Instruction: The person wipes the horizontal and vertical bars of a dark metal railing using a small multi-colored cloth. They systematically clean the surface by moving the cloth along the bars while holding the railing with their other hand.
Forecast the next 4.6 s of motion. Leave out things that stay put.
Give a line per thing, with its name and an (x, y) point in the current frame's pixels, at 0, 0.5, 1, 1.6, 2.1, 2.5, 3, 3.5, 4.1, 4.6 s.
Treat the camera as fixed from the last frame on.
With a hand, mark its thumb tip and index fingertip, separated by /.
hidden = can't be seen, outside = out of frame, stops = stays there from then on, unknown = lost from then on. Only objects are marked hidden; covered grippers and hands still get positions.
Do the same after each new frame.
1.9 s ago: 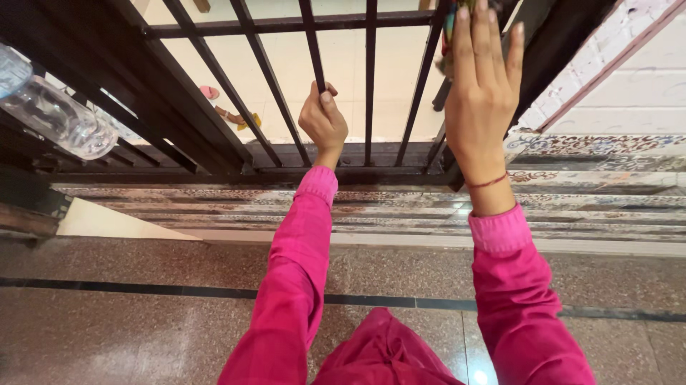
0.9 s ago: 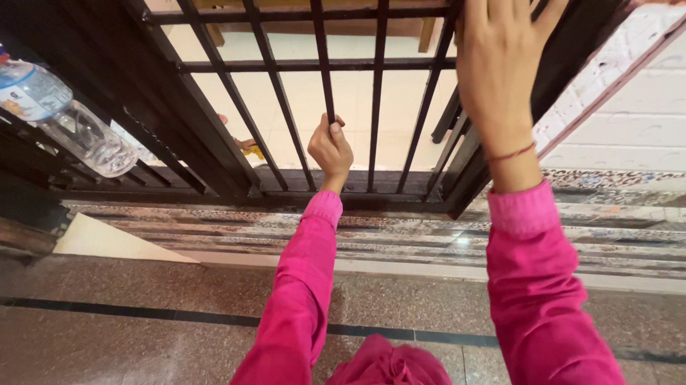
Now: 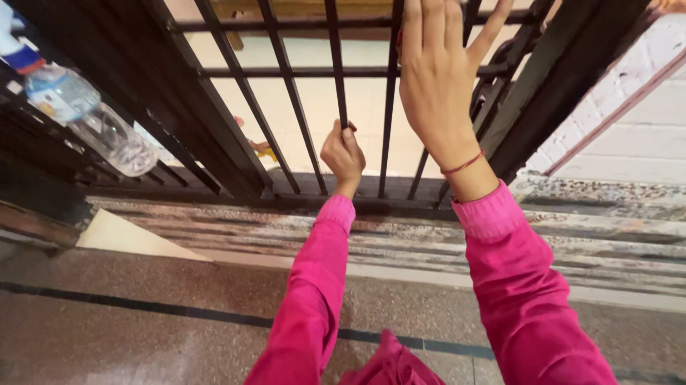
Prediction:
small multi-colored cloth: (402, 43) (408, 61) (410, 68) (400, 100) (387, 70) (345, 90) (353, 114) (356, 99) (360, 79) (334, 80)
left hand: (345, 125)/(353, 127) (344, 128)/(352, 129) (345, 127)/(353, 129) (347, 129)/(354, 130) (346, 130)/(354, 133) (346, 130)/(351, 130) (345, 128)/(350, 129) (344, 128)/(352, 127) (357, 123)/(346, 110) (358, 146)/(343, 138)
right hand: (433, 46)/outside (422, 56)/(417, 11) (408, 101)/(409, 68) (410, 100)/(410, 62) (382, 98)/(384, 79) (354, 82)/(359, 67) (367, 120)/(357, 86) (357, 33)/(349, 14) (355, 110)/(362, 54) (316, 104)/(309, 60)

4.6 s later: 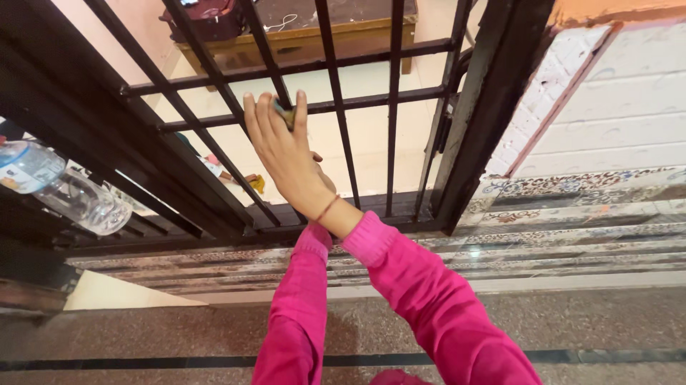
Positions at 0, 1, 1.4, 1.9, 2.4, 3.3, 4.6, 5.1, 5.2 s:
small multi-colored cloth: (283, 111) (229, 56) (222, 83) (261, 133) (435, 42) (440, 82) (417, 142) (409, 204) (408, 207)
left hand: (325, 166)/(310, 160) (331, 155)/(311, 151) (321, 154)/(312, 154) (311, 156)/(308, 156) (301, 156)/(313, 156) stops
right hand: (270, 136)/(254, 97) (243, 97)/(220, 60) (235, 68)/(226, 48) (283, 150)/(258, 112) (426, 69)/(462, 39) (437, 96)/(444, 72) (420, 149)/(426, 133) (410, 217)/(415, 199) (410, 220)/(417, 201)

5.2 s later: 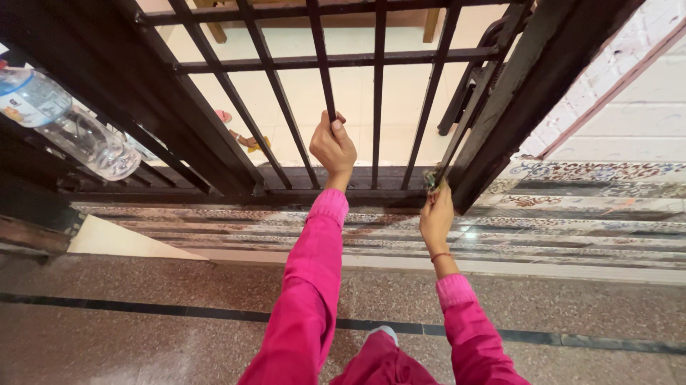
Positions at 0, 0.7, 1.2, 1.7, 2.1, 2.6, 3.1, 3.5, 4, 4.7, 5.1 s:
small multi-colored cloth: (432, 183) (435, 205) (424, 182) (419, 206) (420, 203) (404, 200) (401, 184) (360, 184) (396, 252) (439, 182) (442, 176)
right hand: (433, 196)/(442, 177) (434, 218)/(438, 215) (412, 199)/(411, 173) (419, 225)/(415, 206) (414, 216)/(414, 200) (388, 216)/(393, 189) (389, 194)/(398, 173) (360, 189)/(365, 166) (399, 248)/(397, 242) (423, 197)/(439, 175) (432, 191)/(438, 178)

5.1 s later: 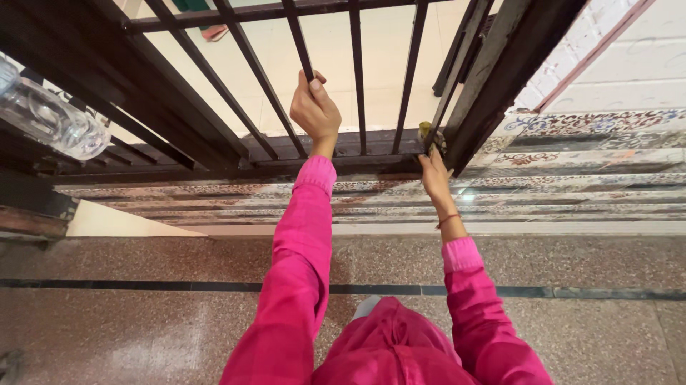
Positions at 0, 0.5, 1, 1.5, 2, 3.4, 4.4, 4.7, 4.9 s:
small multi-colored cloth: (432, 139) (457, 86) (458, 104) (410, 286) (430, 221) (419, 45) (407, 109) (383, 192) (363, 215)
left hand: (311, 78)/(321, 79) (312, 75)/(321, 78) (311, 78)/(320, 81) (310, 76)/(321, 77) (312, 78)/(322, 79) (324, 80)/(331, 84) (323, 84)/(327, 87) stops
right hand: (422, 155)/(428, 141) (458, 97)/(452, 79) (440, 129)/(457, 104) (416, 264)/(408, 268) (434, 220)/(437, 209) (414, 55)/(412, 38) (401, 123)/(399, 115) (380, 200)/(379, 195) (368, 214)/(364, 212)

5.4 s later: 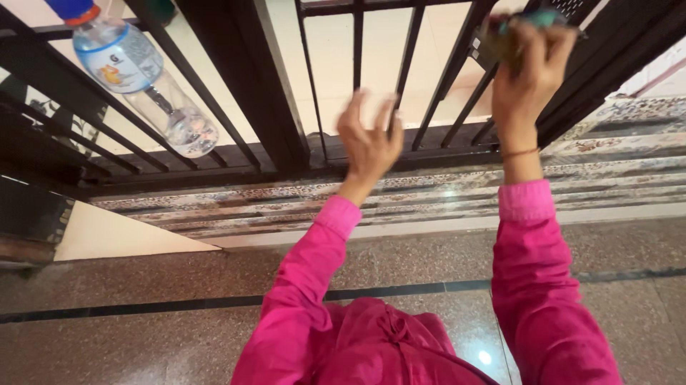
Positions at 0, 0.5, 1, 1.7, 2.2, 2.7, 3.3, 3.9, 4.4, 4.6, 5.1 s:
small multi-colored cloth: (520, 34) (441, 153) (482, 5) (493, 10) (418, 142) (512, 43) (418, 154) (523, 24) (438, 144) (439, 139) (513, 28)
left hand: (401, 111)/(387, 91) (358, 103)/(311, 76) (355, 98)/(299, 70) (348, 86)/(331, 86) (342, 81)/(332, 88) (329, 84)/(324, 92) (332, 85)/(328, 92) (329, 84)/(326, 93) stops
right hand: (518, 44)/(517, 17) (443, 163)/(441, 152) (447, 32)/(462, 24) (457, 34)/(480, 12) (411, 148)/(421, 148) (499, 55)/(503, 45) (419, 162)/(416, 151) (504, 39)/(504, 41) (429, 149)/(433, 142) (430, 139)/(434, 132) (492, 44)/(510, 29)

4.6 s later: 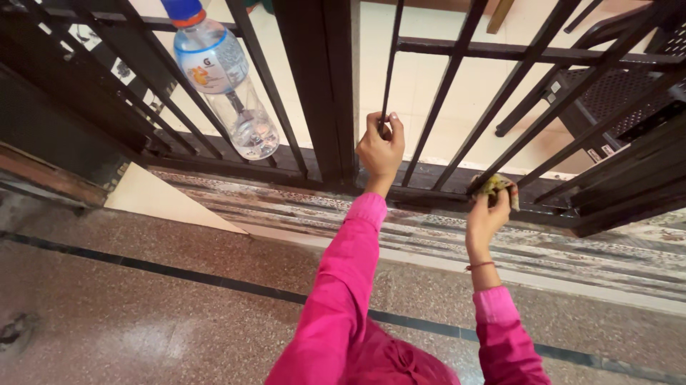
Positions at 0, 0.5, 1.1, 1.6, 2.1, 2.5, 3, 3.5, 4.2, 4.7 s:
small multi-colored cloth: (495, 190) (615, 100) (506, 153) (528, 125) (485, 175) (552, 150) (511, 112) (464, 172) (480, 160) (490, 188)
right hand: (486, 188)/(492, 182) (586, 111)/(610, 101) (518, 152)/(510, 145) (561, 108)/(538, 102) (499, 178)/(489, 170) (540, 161)/(544, 154) (478, 123)/(495, 116) (449, 168)/(461, 154) (455, 165)/(469, 155) (465, 187)/(481, 174)

